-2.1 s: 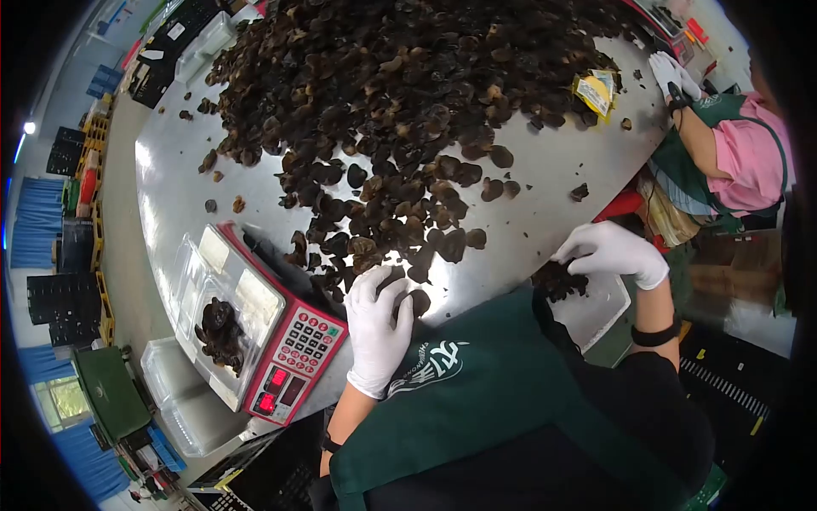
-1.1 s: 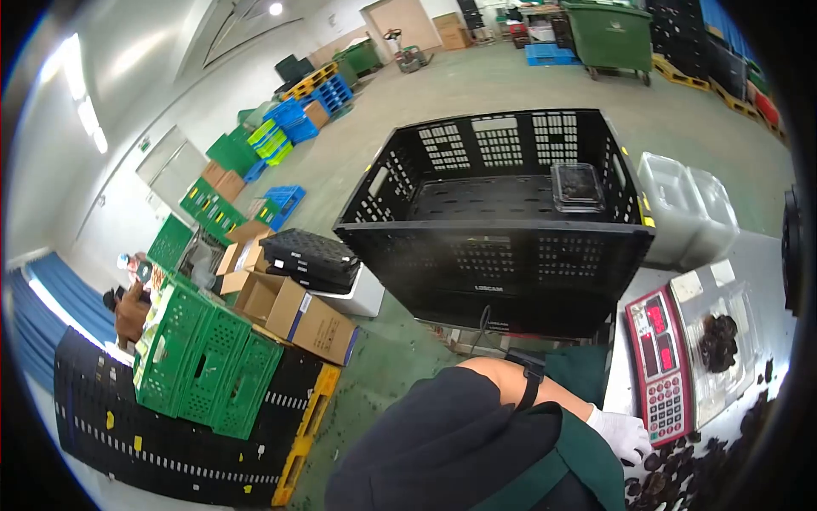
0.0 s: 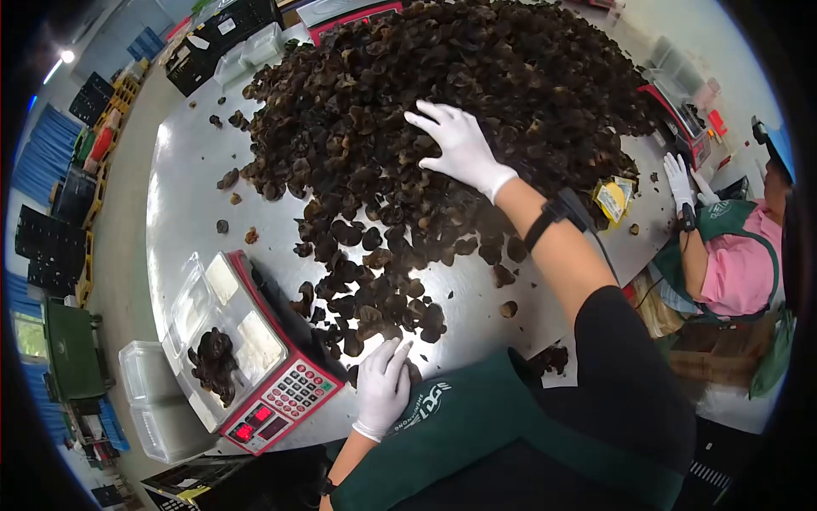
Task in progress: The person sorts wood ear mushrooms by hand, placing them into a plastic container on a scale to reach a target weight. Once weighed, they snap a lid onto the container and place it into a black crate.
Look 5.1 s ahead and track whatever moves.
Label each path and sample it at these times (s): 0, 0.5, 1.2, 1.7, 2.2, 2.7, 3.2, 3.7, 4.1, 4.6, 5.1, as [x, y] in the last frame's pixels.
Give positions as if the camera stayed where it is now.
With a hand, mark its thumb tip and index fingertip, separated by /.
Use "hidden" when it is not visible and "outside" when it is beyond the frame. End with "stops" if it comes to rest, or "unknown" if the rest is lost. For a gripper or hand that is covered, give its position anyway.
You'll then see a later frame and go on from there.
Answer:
clear plastic clamshell container: [207, 345] [207, 345] [207, 345] [207, 345] [207, 345] [219, 343] [222, 337] stops
handful of wood ear mushrooms: hidden [436, 153] [353, 236] [232, 305] [210, 352] [232, 349] [232, 349] [232, 349] [232, 349] [232, 349] hidden
brown wood ear mushroom piece: hidden hidden hidden hidden hidden [213, 379] [213, 361] [248, 406] [553, 319] hidden hidden
left hand: [404, 368]/[406, 344] [355, 380]/[364, 360] [226, 408]/[211, 392] [204, 397]/[180, 389] [182, 388]/[178, 391] [214, 390]/[188, 367] [215, 360]/[206, 357] [254, 411]/[242, 405] [225, 373]/[204, 358] [204, 372]/[196, 370] [239, 367]/[236, 348]
right hand: [425, 159]/[409, 115] [428, 153]/[431, 145] [330, 210]/[301, 220] [190, 294]/[192, 295] [185, 349]/[186, 339] [190, 314]/[199, 325] [195, 315]/[202, 324] [255, 406]/[234, 400] [554, 336]/[551, 323] [458, 304]/[435, 264] [368, 317]/[359, 307]

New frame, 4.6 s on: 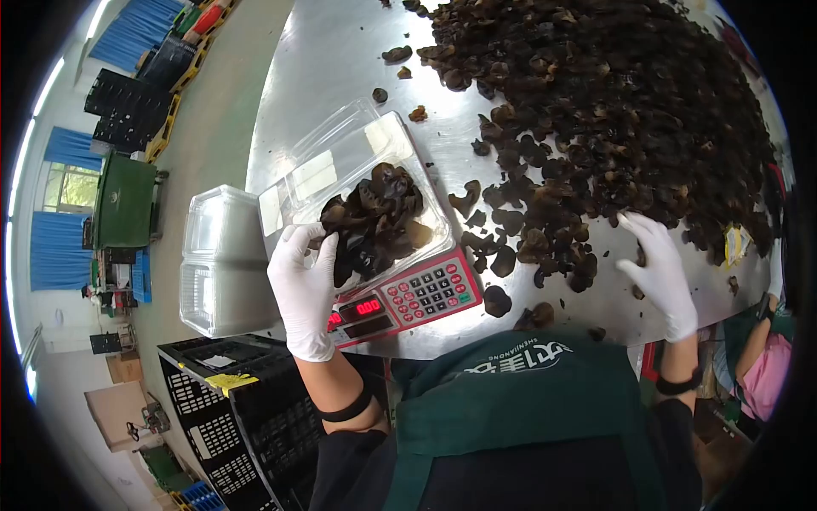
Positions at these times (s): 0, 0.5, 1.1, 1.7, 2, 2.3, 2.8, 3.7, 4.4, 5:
yellowish wood ear mushroom piece: [416, 235] [420, 234] [366, 215] [343, 198] [553, 291] hidden hidden hidden hidden hidden
handful of wood ear mushrooms: hidden hidden hidden hidden hidden hidden [607, 187] [594, 258] [362, 233] hidden
small bunch of wood ear mushrooms: hidden hidden hidden hidden hidden hidden [540, 269] [499, 285] [343, 257] hidden
left hand: [331, 239]/[321, 233] [394, 245]/[412, 219] [369, 224]/[360, 219] [341, 207]/[336, 203] [561, 297]/[563, 292] [600, 347]/[619, 322] [555, 275]/[561, 243] [481, 275]/[490, 259] [362, 264]/[324, 227] [217, 224]/[204, 208]
right hand: [626, 265]/[625, 219] [537, 242]/[535, 227] [572, 231]/[574, 210] [538, 254]/[538, 211] [565, 186]/[558, 180] [605, 176]/[589, 166] [597, 168]/[591, 171] [605, 235]/[574, 229] [382, 261]/[341, 205] [472, 212]/[460, 181]

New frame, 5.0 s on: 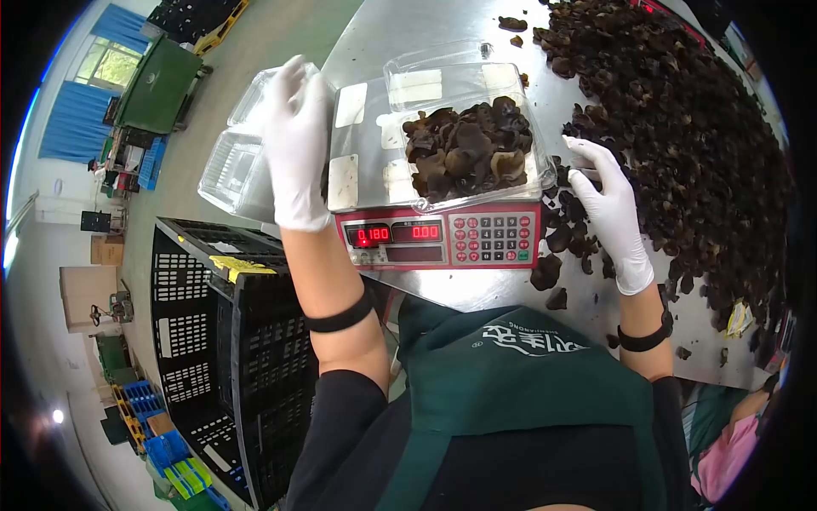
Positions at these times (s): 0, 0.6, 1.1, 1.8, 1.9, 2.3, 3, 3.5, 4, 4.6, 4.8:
clear plastic clamshell container: [466, 138] [470, 136] [465, 144] [359, 395] [286, 407] [189, 332] hidden hidden hidden hidden hidden
clear plastic clamshell container: hidden hidden hidden hidden hidden hidden [255, 129] [255, 129] [228, 91] [440, 128] [442, 121]
left hand: [317, 78]/[301, 63] [372, 144]/[395, 95] [415, 201]/[391, 151] [216, 452]/[217, 351] [230, 470]/[207, 378] [178, 364]/[181, 346] [249, 161]/[248, 157] [250, 156]/[248, 166] [200, 110]/[192, 112] [463, 183]/[467, 141] [454, 187]/[454, 143]
right hand: [572, 174]/[570, 143] [577, 151]/[573, 123] [540, 162]/[525, 133] [496, 332]/[442, 228] [363, 345]/[319, 254] [498, 198]/[462, 184] [665, 271]/[647, 257] [670, 303]/[658, 290] [649, 277]/[647, 264] [621, 190]/[620, 187] [641, 144]/[641, 131]

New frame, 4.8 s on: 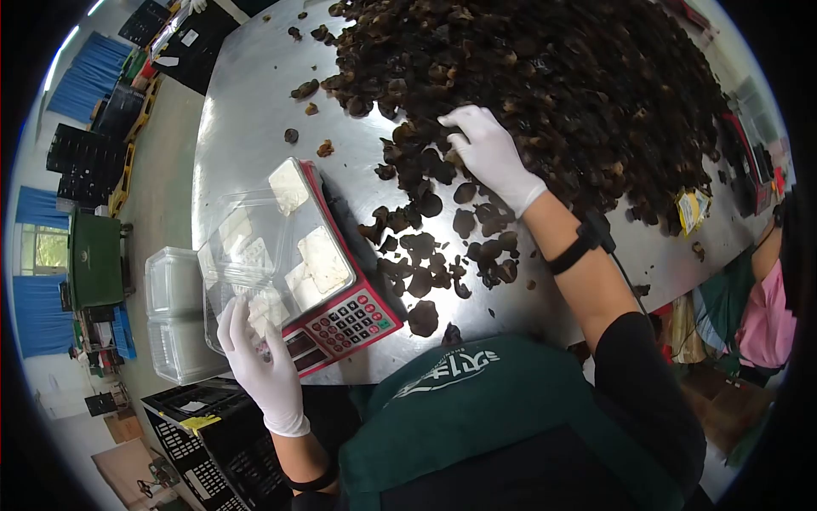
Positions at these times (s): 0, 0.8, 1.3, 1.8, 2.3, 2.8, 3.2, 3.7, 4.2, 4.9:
clear plastic clamshell container: [245, 268] [241, 272] [252, 270] [246, 266] [262, 259] [263, 246] stops
handful of wood ear mushrooms: hidden [412, 104] [438, 109] [258, 220] [249, 291] [263, 288] [279, 278] [284, 276] [276, 284] hidden
handful of wood ear mushrooms: hidden hidden hidden hidden hidden hidden hidden [522, 113] [458, 126] [272, 280]
left hand: [266, 326]/[243, 299] [213, 366]/[191, 346] [236, 360]/[221, 332] [253, 346]/[236, 328] [252, 325]/[215, 297] [253, 307]/[231, 273] [278, 296]/[268, 261] [287, 295]/[275, 260] [230, 322]/[216, 299] [233, 299]/[217, 281]
right hand: [452, 136]/[446, 123] [406, 108]/[404, 84] [412, 84]/[413, 91] [221, 207]/[228, 215] [237, 253]/[235, 246] [577, 133]/[589, 101] [543, 159]/[548, 107] [525, 108]/[525, 105] [454, 107]/[445, 113] [231, 273]/[232, 269]

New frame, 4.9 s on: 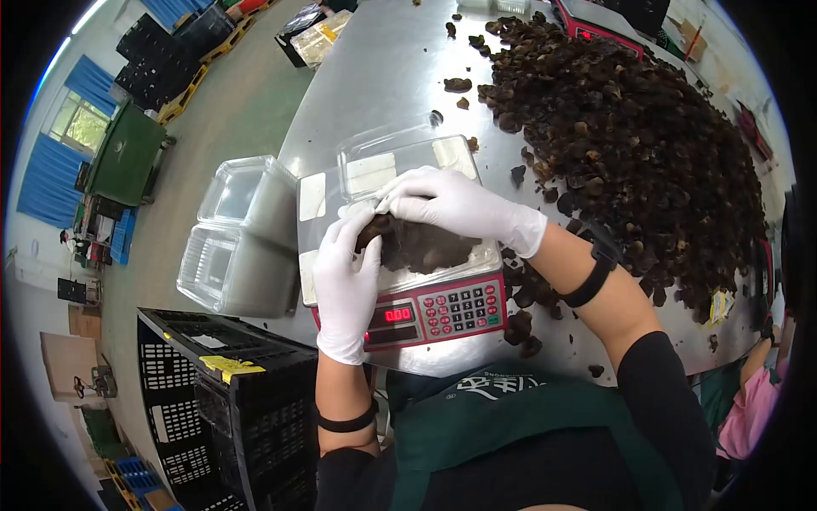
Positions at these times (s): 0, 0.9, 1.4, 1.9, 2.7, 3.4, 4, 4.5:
handful of wood ear mushrooms: [415, 238] [426, 225] stops
brown wood ear mushroom piece: hidden [469, 316] [543, 333] [544, 345] hidden hidden hidden hidden
small bunch of wood ear mushrooms: hidden hidden hidden hidden [584, 244] [589, 273] [547, 346] [463, 330]
left hand: [373, 238]/[369, 211] [473, 322]/[447, 265] [531, 330]/[545, 306] [539, 350]/[556, 330] [576, 245]/[592, 230] [593, 279]/[591, 260] [546, 336]/[561, 327] [464, 320]/[468, 295]
right hand: [395, 209]/[386, 206] [480, 323]/[474, 298] [554, 317]/[545, 314] [651, 371]/[651, 364] [600, 294]/[602, 283] [648, 256]/[651, 235] [624, 226]/[620, 234] [584, 256]/[578, 246]

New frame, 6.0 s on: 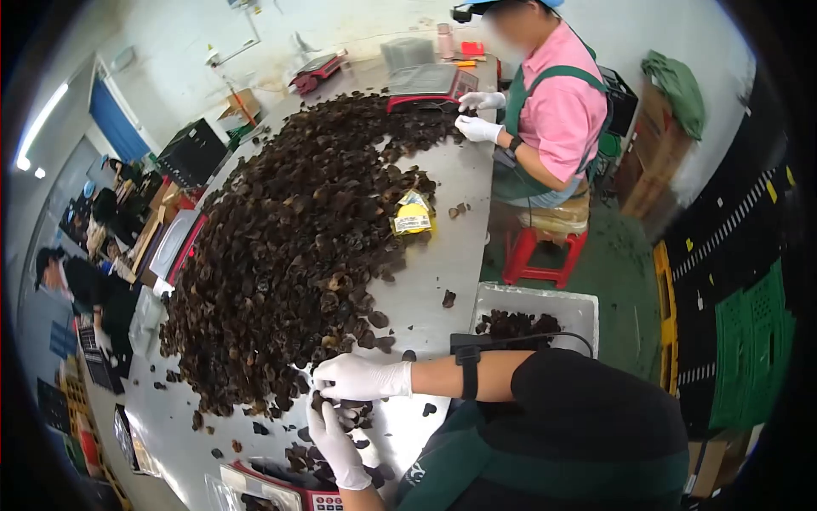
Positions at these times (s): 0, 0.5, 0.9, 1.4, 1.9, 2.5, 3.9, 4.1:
clear plastic clamshell container: [253, 496] [253, 496] [253, 496] outside stops
small bunch of wood ear mushrooms: hidden hidden [375, 469] [375, 469] [376, 474] [355, 432] outside [382, 479]
left hand: [324, 402]/[322, 386] [425, 402]/[411, 376] outside outside outside outside outside [376, 506]/[346, 496]
right hand: [323, 392]/[324, 388] [476, 313]/[469, 310] [235, 445]/[258, 458] [218, 477]/[222, 481] [383, 484]/[351, 479] [326, 427]/[340, 449] outside [363, 496]/[351, 497]

